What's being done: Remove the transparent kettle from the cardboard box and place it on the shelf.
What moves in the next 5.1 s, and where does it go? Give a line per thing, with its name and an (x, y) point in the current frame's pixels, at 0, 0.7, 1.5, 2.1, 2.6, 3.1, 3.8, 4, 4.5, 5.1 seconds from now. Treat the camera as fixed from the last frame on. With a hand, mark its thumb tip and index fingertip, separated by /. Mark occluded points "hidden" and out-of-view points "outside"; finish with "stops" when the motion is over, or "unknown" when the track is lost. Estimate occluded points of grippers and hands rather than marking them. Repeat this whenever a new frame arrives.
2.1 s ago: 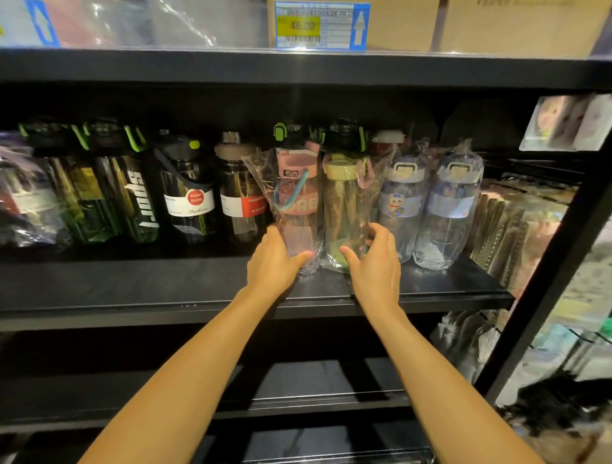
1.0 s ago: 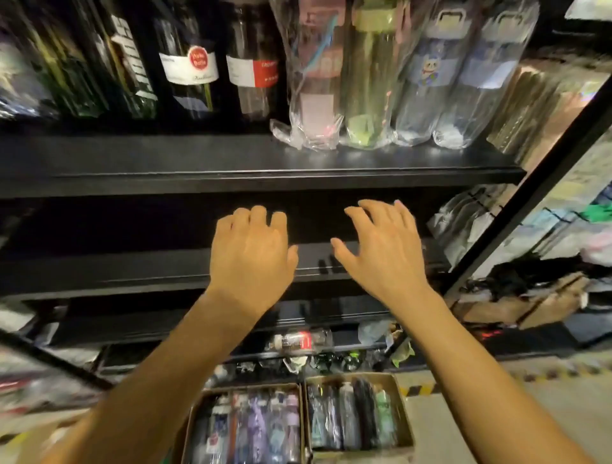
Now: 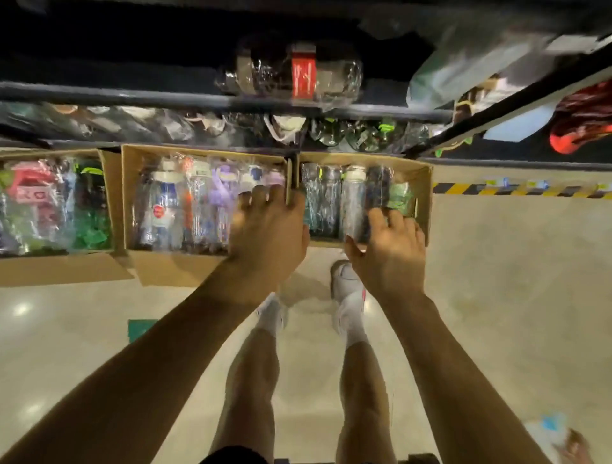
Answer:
clear bottle with cream lid: (353, 201) (353, 201) (365, 199) (363, 199) (379, 186) hidden hidden hidden hidden hidden
smoky clear bottle with black lid: (379, 191) (379, 191) (392, 202) (403, 202) (433, 194) hidden hidden hidden hidden hidden
left hand: (302, 224)/(293, 190) (346, 217)/(330, 209) (369, 214)/(353, 215) (367, 207)/(355, 208) (372, 219)/(362, 194) (595, 343)/(463, 125) unknown
right hand: (351, 237)/(375, 224) (372, 223)/(395, 210) (378, 217)/(384, 212) (387, 221)/(398, 207) (402, 237)/(415, 206) outside unknown

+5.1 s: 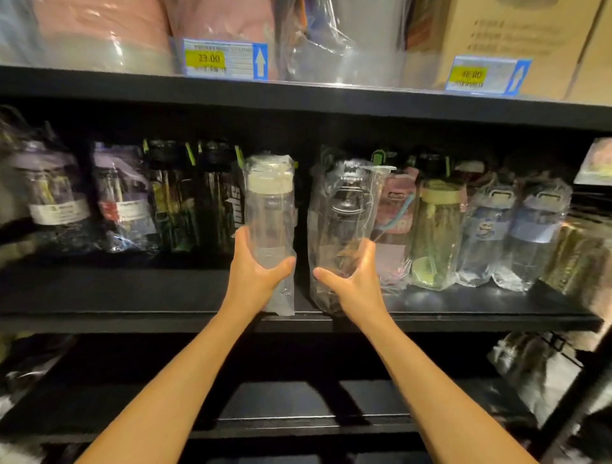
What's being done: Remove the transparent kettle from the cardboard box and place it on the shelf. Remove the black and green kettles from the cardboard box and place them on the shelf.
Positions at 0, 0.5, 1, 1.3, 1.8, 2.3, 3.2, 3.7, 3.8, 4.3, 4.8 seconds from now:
clear bottle with cream lid: (270, 232) (271, 229) (276, 226) (279, 220) (282, 217) (280, 234) stops
smoky clear bottle with black lid: (343, 234) (345, 232) (340, 232) (337, 226) (335, 224) (333, 240) stops
left hand: (294, 258)/(262, 224) (299, 258)/(242, 220) (288, 271)/(259, 242) (291, 264)/(262, 243) (294, 259)/(264, 247) (288, 262)/(263, 240) (440, 455)/(411, 420) outside outside outside outside
right hand: (311, 269)/(349, 238) (312, 266)/(356, 230) (316, 268)/(351, 239) (315, 261)/(348, 237) (313, 257)/(342, 247) (337, 257)/(360, 238) (493, 458)/(501, 424) outside outside outside outside

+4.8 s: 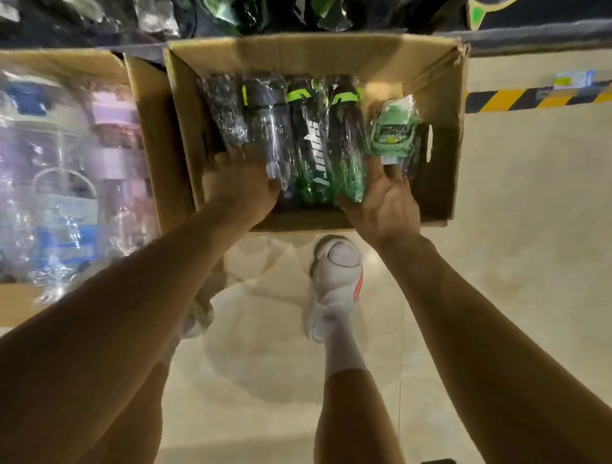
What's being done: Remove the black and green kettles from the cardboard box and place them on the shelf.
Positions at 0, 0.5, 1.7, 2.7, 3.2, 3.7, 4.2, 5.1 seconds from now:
clear bottle with dark gray lid: (269, 139) (272, 133) (294, 144) hidden hidden hidden hidden hidden
green sports bottle with lime-trimmed lid: (346, 139) (348, 132) (371, 135) hidden hidden hidden hidden hidden
left hand: (277, 177)/(244, 147) (302, 153)/(257, 140) (315, 158)/(284, 139) unknown
right hand: (337, 195)/(367, 159) (322, 176)/(367, 157) (356, 178)/(374, 158) unknown

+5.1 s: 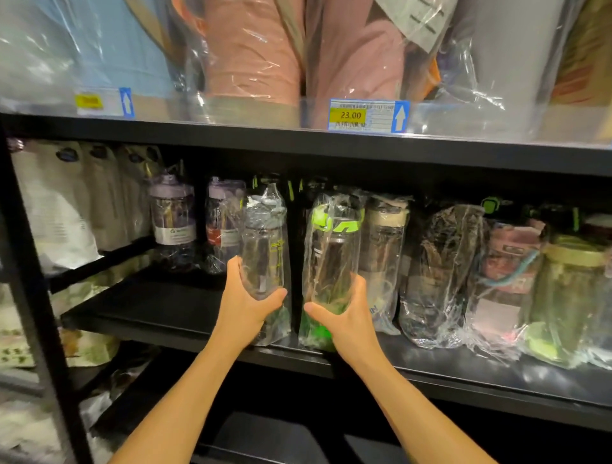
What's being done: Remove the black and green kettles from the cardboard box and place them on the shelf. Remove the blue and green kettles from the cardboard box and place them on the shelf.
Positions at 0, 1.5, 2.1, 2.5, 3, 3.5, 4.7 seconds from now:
clear bottle with dark gray lid: (265, 266) (272, 250) (283, 248) (286, 249) (293, 250) stops
green sports bottle with lime-trimmed lid: (331, 270) (325, 257) (329, 250) stops
left hand: (286, 285)/(242, 249) (280, 292)/(257, 267) (294, 292)/(264, 272) (290, 293)/(267, 272) (282, 303)/(270, 292) (432, 327)/(407, 301) outside
right hand: (305, 300)/(348, 266) (309, 290)/(349, 273) (325, 289)/(345, 282) (327, 290)/(342, 284) (339, 300)/(351, 299) (465, 333)/(485, 324) outside

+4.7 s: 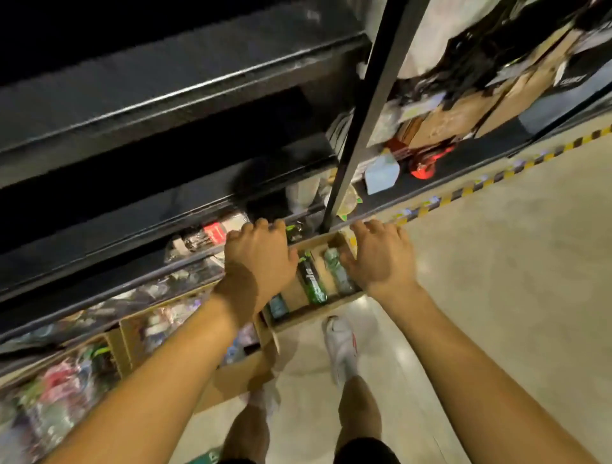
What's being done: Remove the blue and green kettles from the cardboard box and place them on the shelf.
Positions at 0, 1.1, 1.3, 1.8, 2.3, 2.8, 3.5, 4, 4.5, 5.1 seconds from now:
dark teal-blue bottle: (277, 304) (277, 304) (273, 287) (278, 289) (261, 291) (163, 313) hidden hidden hidden hidden
green sports bottle with lime-trimmed lid: (311, 277) (311, 277) (307, 274) (311, 275) (298, 272) (246, 265) hidden hidden hidden hidden
left hand: (292, 244)/(277, 232) (288, 294)/(265, 286) (289, 290)/(265, 289) (290, 289)/(270, 291) (278, 302)/(262, 291) (206, 325)/(168, 308) unknown
right hand: (342, 249)/(356, 241) (305, 292)/(318, 270) (303, 290)/(321, 272) (305, 287)/(320, 280) (291, 297)/(303, 277) (237, 311)/(266, 252) unknown

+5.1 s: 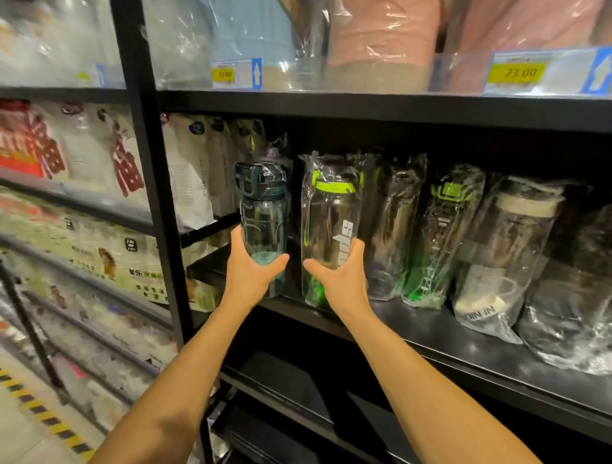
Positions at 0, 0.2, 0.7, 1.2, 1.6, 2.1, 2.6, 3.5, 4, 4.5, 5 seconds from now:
dark teal-blue bottle: (263, 228) (263, 223) (271, 210) (273, 211) (274, 211) (274, 211) (274, 211) (301, 209) (305, 215) (305, 215) hidden
green sports bottle with lime-trimmed lid: (331, 232) (329, 228) (325, 218) (324, 217) (326, 219) (325, 217) (334, 214) (339, 215) (339, 215) (339, 215) hidden
left hand: (286, 254)/(249, 223) (288, 247)/(250, 217) (293, 235)/(258, 207) (295, 233)/(256, 210) (280, 240)/(251, 234) (333, 261)/(302, 238) (339, 257)/(316, 245) (311, 253)/(272, 229) (295, 274)/(273, 259) (383, 375)/(364, 342) outside
right hand: (306, 257)/(345, 238) (304, 252)/(341, 242) (302, 240)/(336, 240) (313, 242)/(341, 239) (342, 282)/(351, 266) (356, 311)/(377, 304) (357, 311)/(376, 304) (358, 309)/(377, 298) (358, 311)/(377, 301) (431, 367)/(447, 352) outside

